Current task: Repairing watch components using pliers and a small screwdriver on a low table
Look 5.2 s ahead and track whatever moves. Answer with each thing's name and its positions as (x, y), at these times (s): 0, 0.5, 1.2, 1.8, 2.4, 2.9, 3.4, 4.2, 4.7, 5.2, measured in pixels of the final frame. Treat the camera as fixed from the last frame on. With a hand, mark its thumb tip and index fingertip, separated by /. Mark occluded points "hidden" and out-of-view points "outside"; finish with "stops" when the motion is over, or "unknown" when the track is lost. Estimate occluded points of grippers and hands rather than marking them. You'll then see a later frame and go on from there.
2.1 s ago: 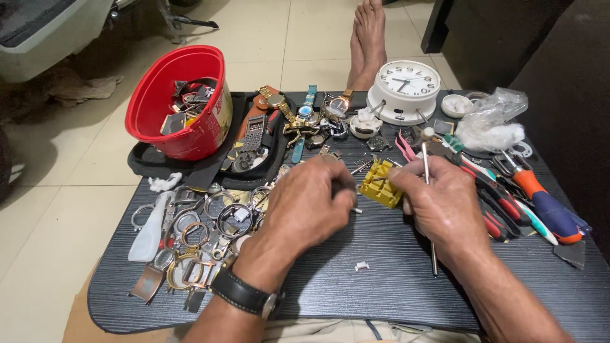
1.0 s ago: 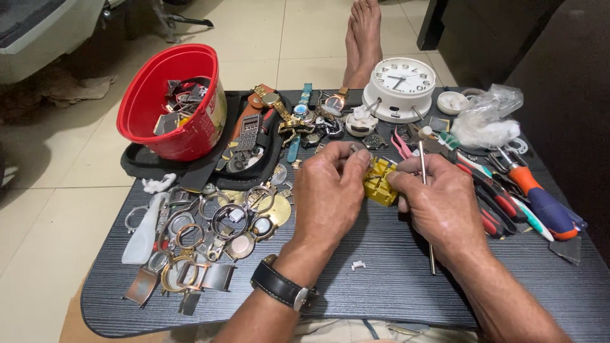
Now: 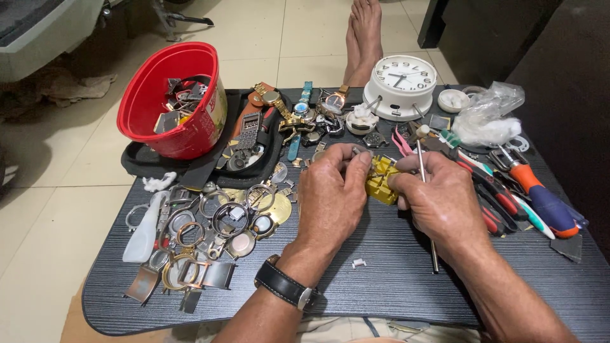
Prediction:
small watchmaker's hammer: (422, 170) (422, 169) (419, 167) (420, 158) (408, 153) (393, 170) (409, 147) (427, 174) (423, 172) (422, 172)
left hand: (359, 156)/(363, 156) (360, 155)/(362, 156) (358, 156)/(360, 156) (345, 158)/(359, 147) (365, 173)/(363, 173) (364, 175)/(363, 174) (362, 175)/(363, 174) (367, 152)/(362, 143) stops
right hand: (397, 187)/(396, 168) (397, 186)/(396, 168) (384, 178)/(395, 173) (417, 173)/(409, 177) (416, 168)/(410, 187) (405, 186)/(410, 195) (421, 177)/(414, 176) (411, 175)/(423, 169) (398, 181)/(402, 172) (398, 180)/(403, 172)

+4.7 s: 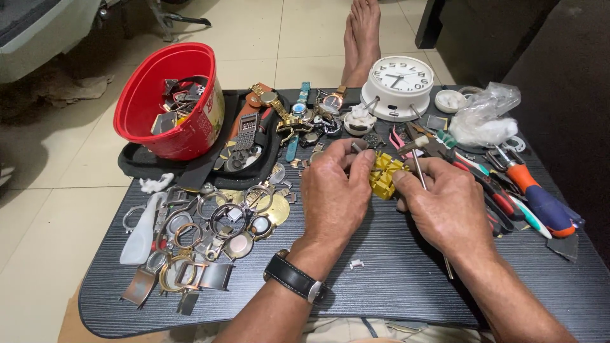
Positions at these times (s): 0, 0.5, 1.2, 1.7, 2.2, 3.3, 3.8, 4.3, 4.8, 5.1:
small watchmaker's hammer: (419, 172) (419, 172) (414, 158) (410, 139) (431, 102) (451, 90) (470, 114) (449, 151) (416, 151) (422, 157)
small metal pin punch: (357, 148) (357, 148) (376, 147) (382, 151) (381, 151) hidden hidden hidden hidden hidden
left hand: (365, 152)/(362, 144) (364, 154)/(361, 145) (376, 155)/(376, 150) (381, 160)/(379, 164) (379, 162)/(376, 158) (379, 159)/(379, 157) (379, 162)/(378, 157) (378, 164)/(378, 158) stops
right hand: (395, 181)/(399, 172) (394, 180)/(400, 172) (407, 170)/(399, 170) (418, 158)/(410, 154) (444, 126)/(443, 106) (455, 114)/(458, 94) (454, 135)/(450, 105) (431, 179)/(427, 206) (434, 178)/(427, 198) (441, 180)/(436, 191)

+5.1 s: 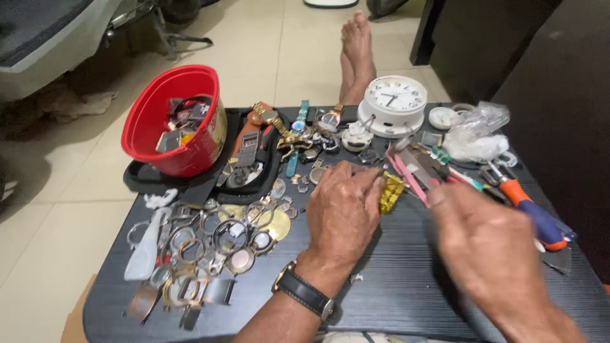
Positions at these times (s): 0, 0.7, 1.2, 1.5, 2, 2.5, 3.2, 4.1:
left hand: (374, 184)/(377, 176) (363, 177)/(359, 169) (367, 176)/(367, 182) (367, 175)/(368, 188) (366, 173)/(368, 189) (368, 175)/(371, 178) (372, 175)/(372, 181) (371, 175)/(371, 175)
right hand: (437, 198)/(432, 208) (427, 203)/(413, 212) (423, 205)/(411, 215) (424, 204)/(411, 214) (423, 204)/(412, 214) (423, 204)/(410, 215) (423, 203)/(411, 215) (415, 202)/(404, 214)

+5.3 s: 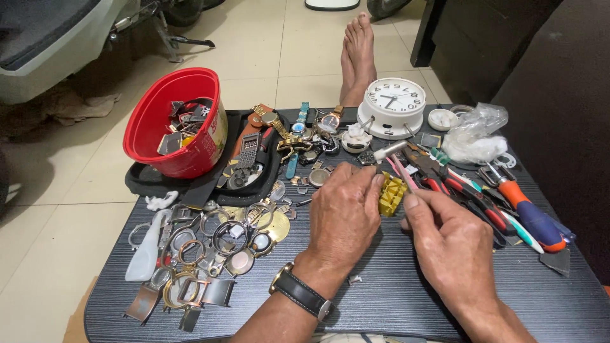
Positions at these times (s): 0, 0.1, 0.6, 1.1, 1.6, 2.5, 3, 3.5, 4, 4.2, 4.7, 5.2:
small watchmaker's hammer: (401, 174) (400, 176) (421, 163) (422, 163) (412, 179) (419, 178) (430, 160) (426, 160) (414, 176) (410, 178) (436, 158) (411, 174)
right hand: (411, 204)/(407, 199) (410, 205)/(408, 199) (444, 197)/(443, 176) (444, 196)/(443, 177) (419, 208)/(419, 204) (424, 207)/(419, 203) (444, 194)/(442, 174) (439, 188)/(433, 170) (424, 204)/(422, 191) (426, 201)/(419, 184) (438, 191)/(426, 186) (408, 196)/(413, 188)

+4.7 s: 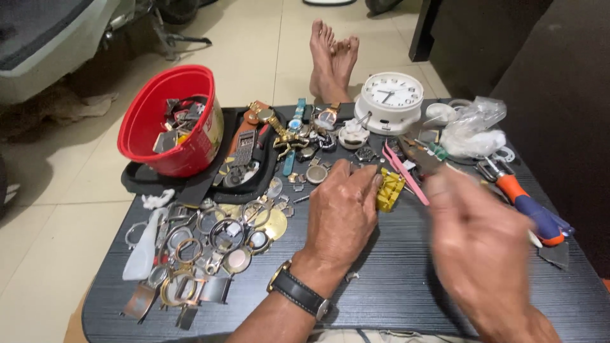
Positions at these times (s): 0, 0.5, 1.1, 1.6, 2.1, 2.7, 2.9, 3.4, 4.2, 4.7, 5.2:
small watchmaker's hammer: (434, 152) (409, 169) (408, 174) (392, 175) (398, 176) (401, 175) stops
small metal pin punch: hidden hidden (354, 163) hidden hidden hidden hidden hidden (357, 166) (364, 174) (367, 174)
left hand: (374, 183)/(378, 173) (375, 183)/(380, 173) (355, 180)/(355, 161) (364, 185)/(363, 180) (365, 188)/(364, 187) (372, 193)/(374, 188) (372, 192)/(373, 187) (372, 190)/(372, 186) (357, 178)/(362, 169) (366, 185)/(366, 183) (367, 187)/(365, 181)
right hand: (436, 185)/(424, 180) (407, 191)/(411, 183) (402, 198)/(404, 187) (393, 202)/(389, 193) (392, 202)/(388, 193) (390, 202)/(387, 188) (387, 203)/(385, 187) (391, 193)/(388, 183) (398, 204)/(390, 186) (398, 202)/(388, 192) (399, 202)/(388, 195)

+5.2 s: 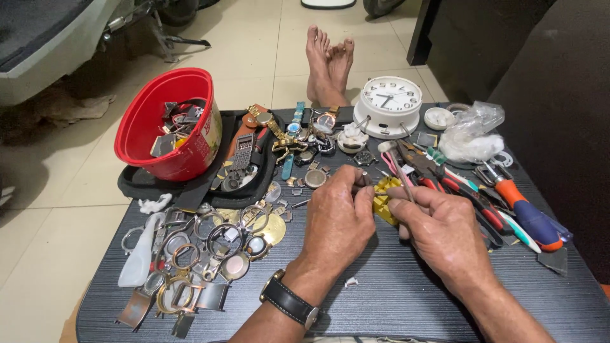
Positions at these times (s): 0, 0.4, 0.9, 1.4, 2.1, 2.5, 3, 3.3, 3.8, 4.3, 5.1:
left hand: (366, 193)/(365, 186) (368, 193)/(365, 191) (357, 193)/(367, 189) (366, 196)/(361, 199) (373, 196)/(366, 190) (374, 194)/(365, 194) (348, 184)/(347, 188) (351, 183)/(352, 182) (342, 181)/(348, 185) (360, 186)/(367, 189) (380, 205)/(383, 200)
right hand: (398, 208)/(387, 200) (397, 209)/(387, 199) (393, 211)/(397, 194) (393, 211)/(394, 192) (389, 210)/(389, 192) (388, 210)/(389, 192) (388, 212)/(387, 191) (391, 209)/(391, 192) (391, 206)/(393, 198) (392, 200)/(385, 214) (399, 196)/(392, 209)

